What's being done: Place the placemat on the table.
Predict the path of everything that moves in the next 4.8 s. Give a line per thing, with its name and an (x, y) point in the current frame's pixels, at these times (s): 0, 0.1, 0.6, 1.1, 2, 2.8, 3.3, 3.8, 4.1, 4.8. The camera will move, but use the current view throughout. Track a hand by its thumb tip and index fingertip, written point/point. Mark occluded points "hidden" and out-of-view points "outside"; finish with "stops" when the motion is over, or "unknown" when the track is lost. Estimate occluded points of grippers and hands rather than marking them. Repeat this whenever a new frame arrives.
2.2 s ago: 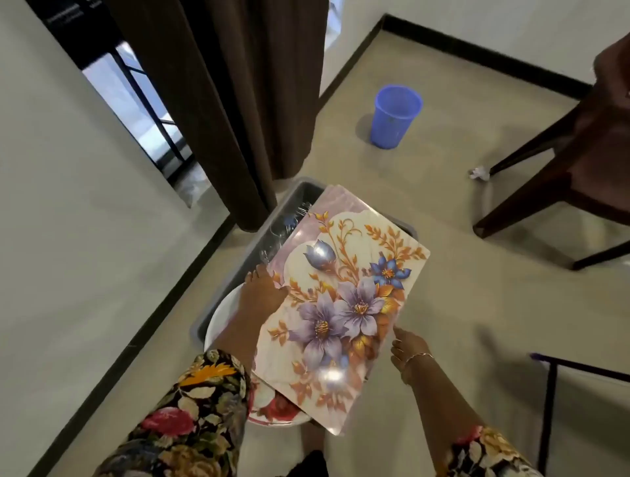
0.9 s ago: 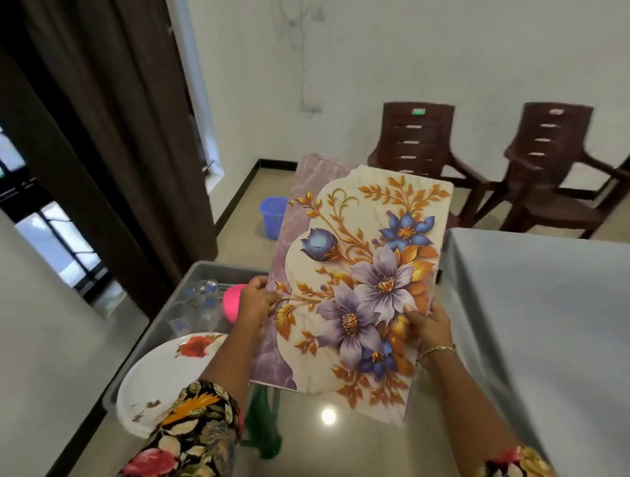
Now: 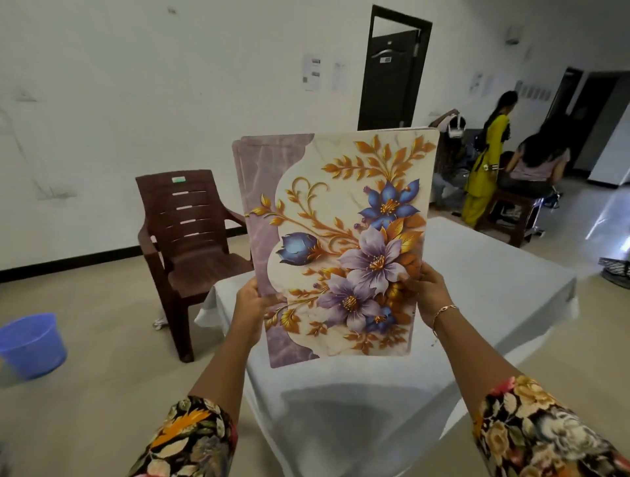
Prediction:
floral placemat: (340, 251) (343, 259) (356, 262) (355, 266) (369, 324) (361, 356) (363, 354) (379, 342) (413, 316) (483, 268)
left hand: (284, 299)/(282, 281) (291, 296)/(290, 280) (305, 281)/(303, 275) (294, 296)/(264, 297) (318, 376)/(306, 362) (290, 415)/(280, 416) (304, 413)/(287, 404) (333, 394)/(297, 393) (339, 362)/(330, 359) (433, 294)/(430, 289)
right hand: (391, 269)/(395, 265) (396, 286)/(394, 271) (394, 286)/(393, 281) (388, 273)/(390, 268) (428, 309)/(424, 307) (436, 350)/(438, 345) (441, 343)/(443, 340) (457, 326)/(459, 321) (495, 308)/(497, 303) (523, 281)/(523, 277)

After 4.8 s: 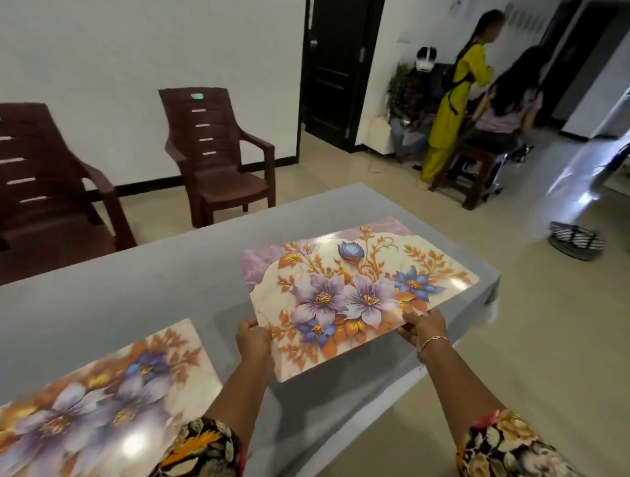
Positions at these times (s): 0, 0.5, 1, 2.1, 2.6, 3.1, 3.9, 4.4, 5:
floral placemat: (349, 290) (365, 296) (336, 311) (336, 303) (337, 307) (336, 310) (340, 309) (350, 286) (350, 286)
floral placemat: (93, 418) (93, 418) (93, 418) (93, 418) (93, 418) (93, 418) (93, 418) (93, 418) (87, 458)
left hand: (266, 333)/(264, 323) (325, 302)/(319, 298) (327, 321)/(322, 316) (357, 315)/(336, 306) (409, 360)/(387, 316) (413, 393)/(385, 341) (416, 374)/(392, 332) (354, 376)/(319, 356) outside
right hand: (403, 314)/(409, 302) (429, 289)/(433, 280) (428, 300)/(429, 300) (439, 292)/(445, 302) (435, 317)/(428, 307) (446, 351)/(429, 309) (438, 319)/(429, 306) (366, 363)/(353, 342) (222, 400)/(234, 401)

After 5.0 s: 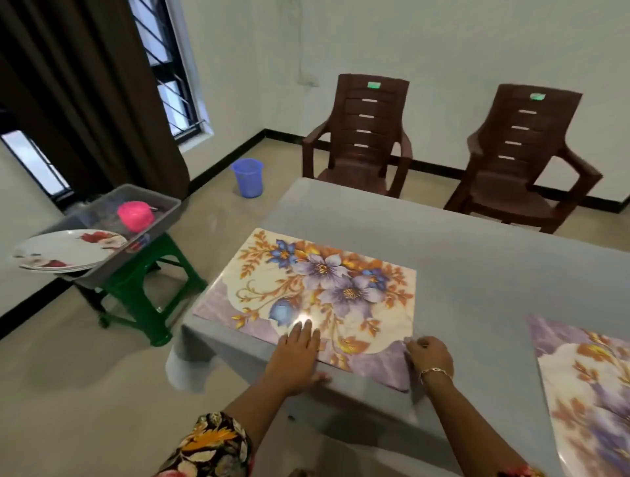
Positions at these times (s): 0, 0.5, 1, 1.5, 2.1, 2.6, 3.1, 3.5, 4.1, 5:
floral placemat: (315, 300) (310, 293) (314, 296) (337, 299) (388, 304) (381, 306) (376, 312) (347, 306) (332, 315) (320, 337)
floral placemat: hidden hidden hidden (213, 261) (184, 239) (164, 221) (167, 158) (227, 105) (305, 227) (320, 278)
left hand: (331, 368)/(317, 324) (291, 332)/(258, 310) (263, 318)/(246, 307) (264, 308)/(258, 294) (170, 278)/(157, 268) (133, 253)/(157, 245) (166, 186)/(161, 173) (199, 135)/(174, 119) (281, 247)/(268, 234) (286, 300)/(274, 289)
right hand: (406, 340)/(412, 350) (400, 339)/(399, 342) (399, 339)/(397, 345) (420, 338)/(419, 339) (474, 351)/(477, 353) (459, 352)/(463, 353) (451, 352)/(453, 352) (439, 348)/(438, 350) (406, 344)/(406, 348) (408, 342)/(402, 350)

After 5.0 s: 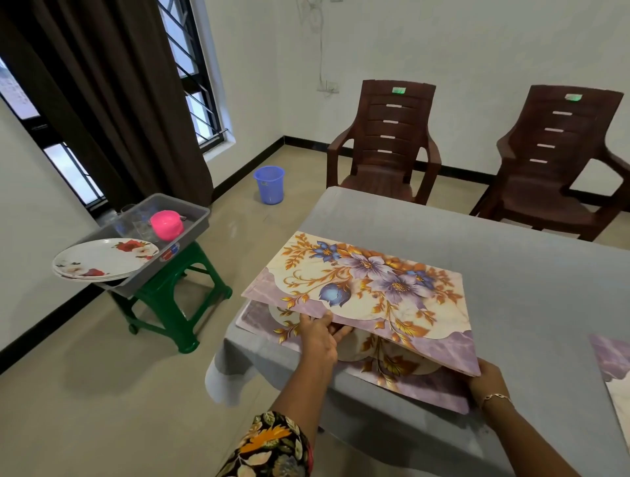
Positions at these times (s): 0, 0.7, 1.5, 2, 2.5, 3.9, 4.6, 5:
floral placemat: (364, 354) (354, 329) (355, 317) (354, 320) (353, 323) (362, 335) stops
floral placemat: (364, 293) (409, 268) (423, 258) (423, 258) (423, 258) (423, 252) (422, 232) (316, 230)
left hand: (332, 316)/(317, 303) (352, 354)/(336, 319) (351, 354)/(324, 314) (346, 363)/(322, 321) (348, 367)/(320, 327) (399, 288)/(392, 268) (362, 247)/(341, 234) (253, 257)/(253, 251)
right hand: (462, 363)/(456, 371) (480, 323)/(480, 316) (385, 377)/(403, 351) (380, 458)/(405, 374) outside/(404, 395) (500, 315)/(500, 313) (483, 279)/(485, 271) (382, 263)/(393, 261)

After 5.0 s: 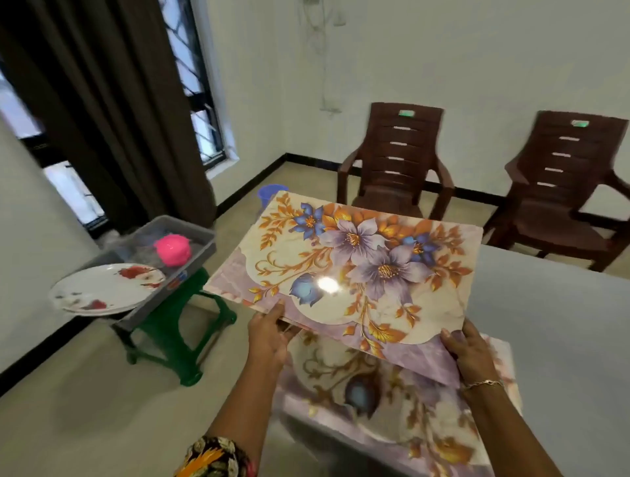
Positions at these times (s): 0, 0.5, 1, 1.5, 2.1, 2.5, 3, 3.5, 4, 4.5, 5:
floral placemat: (354, 275) (130, 297) (120, 218) (199, 178) (308, 150) (367, 144) (425, 153) (453, 183) (486, 213) (500, 213) (474, 219)
left hand: (284, 304)/(281, 295) (78, 358)/(83, 345) (87, 255)/(88, 249) (171, 200)/(174, 199) (285, 163)/(290, 163) (347, 158)/(351, 159) (412, 169)/(418, 173) (461, 201)/(466, 203) (502, 232)/(508, 242) (597, 241)/(579, 258) (538, 262)/(544, 274)
right hand: (434, 317)/(438, 309) (225, 304)/(240, 300) (186, 224)/(206, 230) (260, 210)/(265, 206) (346, 188)/(352, 186) (391, 189)/(397, 184) (423, 204)/(432, 208) (402, 237)/(409, 248) (408, 253)/(410, 265) (400, 241)/(399, 248) (396, 225)/(382, 235)

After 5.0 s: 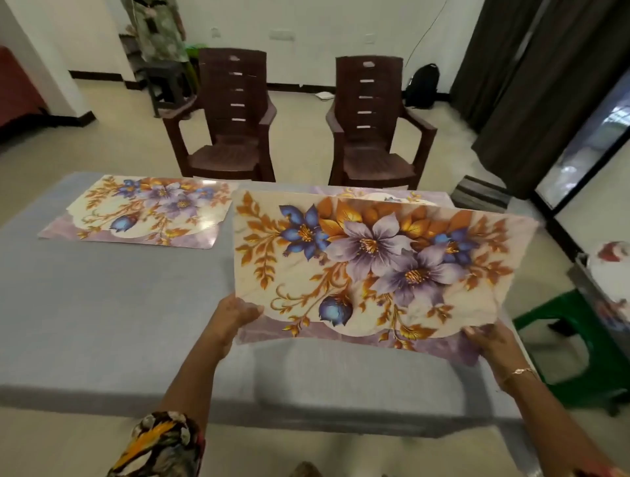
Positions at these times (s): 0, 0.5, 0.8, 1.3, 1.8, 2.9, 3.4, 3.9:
floral placemat: (372, 275) (373, 323) (367, 326) (359, 330) (344, 327) (304, 307) (156, 299) (45, 297)
left hand: (264, 310)/(264, 294) (270, 336)/(267, 328) (270, 334)/(259, 330) (260, 338)/(250, 342) (243, 334)/(234, 338) (179, 323)/(181, 321) (12, 374)/outside outside
right hand: (458, 322)/(463, 314) (484, 351)/(482, 345) (478, 355)/(480, 351) (467, 353)/(475, 349) (451, 348)/(462, 344) (407, 302)/(408, 294) (268, 288)/(267, 281) (150, 298)/(157, 295)

